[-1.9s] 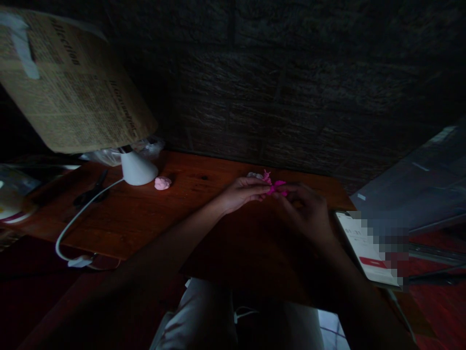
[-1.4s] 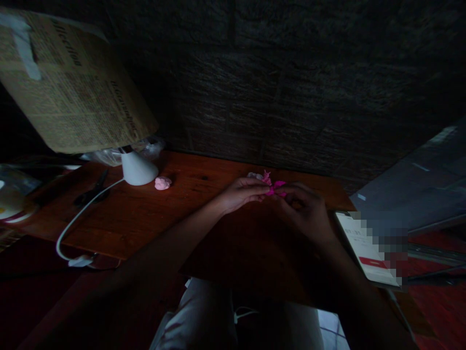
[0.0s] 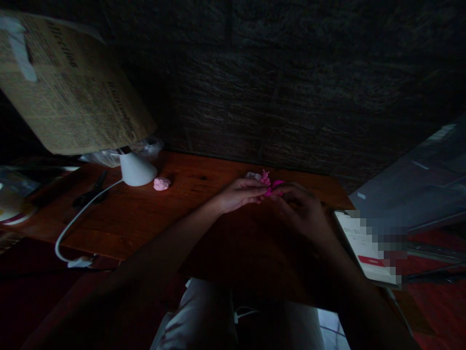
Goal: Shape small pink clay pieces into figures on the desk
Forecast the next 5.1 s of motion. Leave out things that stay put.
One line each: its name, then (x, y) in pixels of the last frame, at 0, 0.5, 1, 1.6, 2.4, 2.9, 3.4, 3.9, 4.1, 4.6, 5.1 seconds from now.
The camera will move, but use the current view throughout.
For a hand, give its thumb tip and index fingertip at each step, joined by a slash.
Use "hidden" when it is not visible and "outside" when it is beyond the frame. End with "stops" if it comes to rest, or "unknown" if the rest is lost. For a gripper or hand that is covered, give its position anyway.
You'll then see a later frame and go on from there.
small magenta clay petal: (268, 193) (270, 194) (271, 197) (301, 182) hidden hidden hidden hidden hidden hidden hidden
magenta clay lump: hidden hidden hidden (238, 193) (238, 193) (238, 193) (240, 195) (249, 194) (261, 193) (269, 193) (273, 189)
left hand: (267, 193)/(270, 189) (267, 190)/(269, 190) (268, 195)/(269, 193) (278, 212)/(273, 216) (279, 216)/(273, 218) (278, 216)/(273, 218) (247, 193)/(240, 193) (250, 201)/(253, 195) (262, 203)/(265, 192) (269, 203)/(270, 192) (270, 190)/(269, 189)
right hand: (273, 198)/(270, 195) (267, 200)/(269, 191) (265, 204)/(266, 192) (293, 184)/(298, 182) (289, 194)/(285, 188) (287, 193)/(284, 188) (284, 196)/(283, 187) (287, 185)/(283, 186) (261, 197)/(255, 201) (271, 188)/(266, 206) (271, 195)/(266, 192)

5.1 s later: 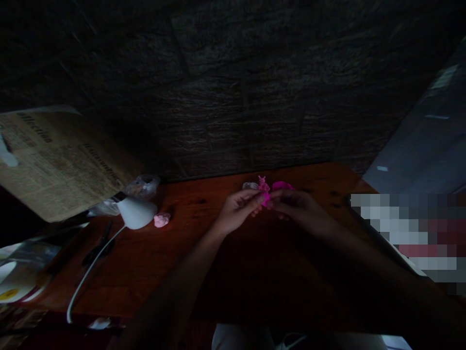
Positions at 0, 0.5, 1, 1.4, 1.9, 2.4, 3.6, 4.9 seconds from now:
magenta clay lump: (266, 199) (262, 198) (263, 206) (264, 206) (263, 200) (267, 213) (272, 211) (277, 222)
left hand: (266, 199)/(266, 197) (264, 204)/(263, 215) (264, 202)/(260, 216) (262, 197)/(261, 219) (270, 201)/(257, 221) (267, 200)/(263, 227) (272, 197)/(269, 217) (274, 208)/(266, 224)
right hand: (268, 205)/(264, 202) (266, 208)/(263, 208) (263, 213)/(266, 215) (265, 211)/(268, 212) (272, 202)/(273, 208) (265, 206)/(273, 222) (268, 199)/(281, 222) (272, 199)/(281, 219)

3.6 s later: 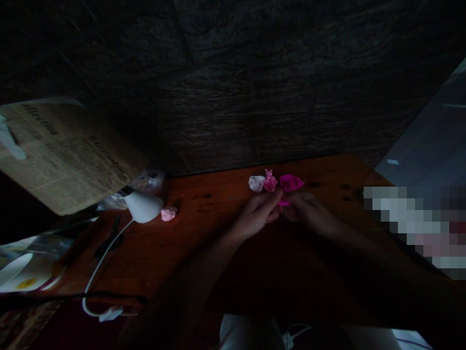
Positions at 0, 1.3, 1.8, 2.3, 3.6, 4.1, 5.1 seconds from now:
magenta clay lump: (283, 203) (282, 207) (274, 207) (276, 202) (266, 193) (264, 206) (260, 199)
left hand: (282, 190)/(277, 211) (283, 201)/(274, 217) (277, 208)/(272, 223) (270, 203)/(272, 213) (266, 193)/(261, 210) (261, 190)/(260, 209) (259, 189)/(260, 204)
right hand: (277, 192)/(290, 215) (282, 191)/(290, 213) (269, 187)/(282, 211) unknown

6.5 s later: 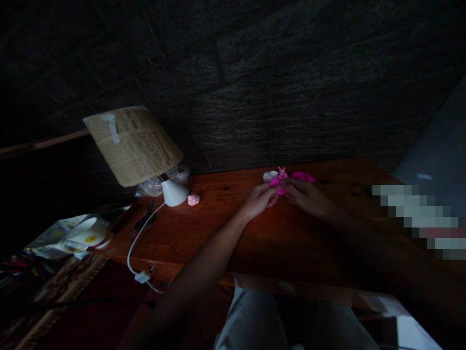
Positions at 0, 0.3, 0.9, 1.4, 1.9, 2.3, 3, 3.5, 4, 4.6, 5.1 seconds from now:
magenta clay lump: (277, 186) (276, 191) (275, 187) (274, 186) (274, 183) (277, 184) (277, 186) (274, 185) (271, 185) (279, 204) (278, 204)
small magenta clay piece: hidden hidden hidden hidden hidden hidden (271, 176) (267, 175) (260, 174) (267, 173) (279, 184)
left hand: (280, 186)/(276, 196) (279, 182)/(273, 191) (277, 179)/(275, 189) (275, 176)/(273, 187) (271, 174)/(272, 182) (278, 184)/(275, 186) (277, 182)/(274, 188) (273, 179)/(273, 182) (265, 176)/(265, 180) (270, 179)/(271, 186) (280, 183)/(280, 191)
right hand: (277, 183)/(281, 195) (275, 188)/(277, 195) (275, 187)/(274, 190) (273, 187)/(272, 188) (278, 183)/(276, 181) (276, 187)/(276, 187) (278, 184)/(275, 187) (276, 183)/(273, 186) (276, 185)/(273, 186) (278, 196)/(278, 201) (279, 185)/(277, 185)

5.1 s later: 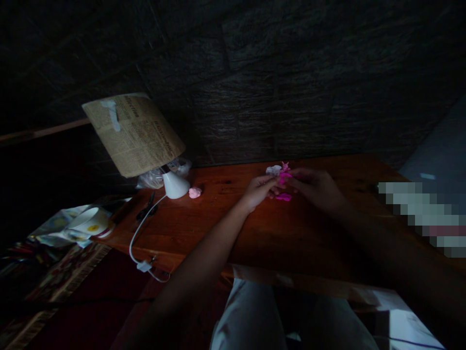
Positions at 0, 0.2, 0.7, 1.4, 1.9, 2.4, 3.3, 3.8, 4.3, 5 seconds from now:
small magenta clay piece: (282, 178) (282, 181) (279, 177) (281, 182) (282, 182) (277, 183) (279, 185) (277, 188) (281, 182) (279, 184)
left hand: (284, 177)/(284, 185) (282, 175)/(284, 182) (282, 179)/(282, 180) (282, 180)/(273, 184) (283, 180)/(286, 177) (280, 175)/(284, 178) (280, 181)/(282, 178) (283, 179)/(284, 179) (280, 178)/(282, 175) (282, 179)/(286, 174)
right hand: (284, 179)/(280, 179) (282, 182)/(277, 181) (281, 182)/(274, 178) (276, 187)/(270, 188) (275, 186)/(272, 191) (280, 184)/(278, 185) (280, 185)/(276, 186) (279, 187)/(276, 189) (281, 178)/(277, 180) (278, 184)/(276, 189)

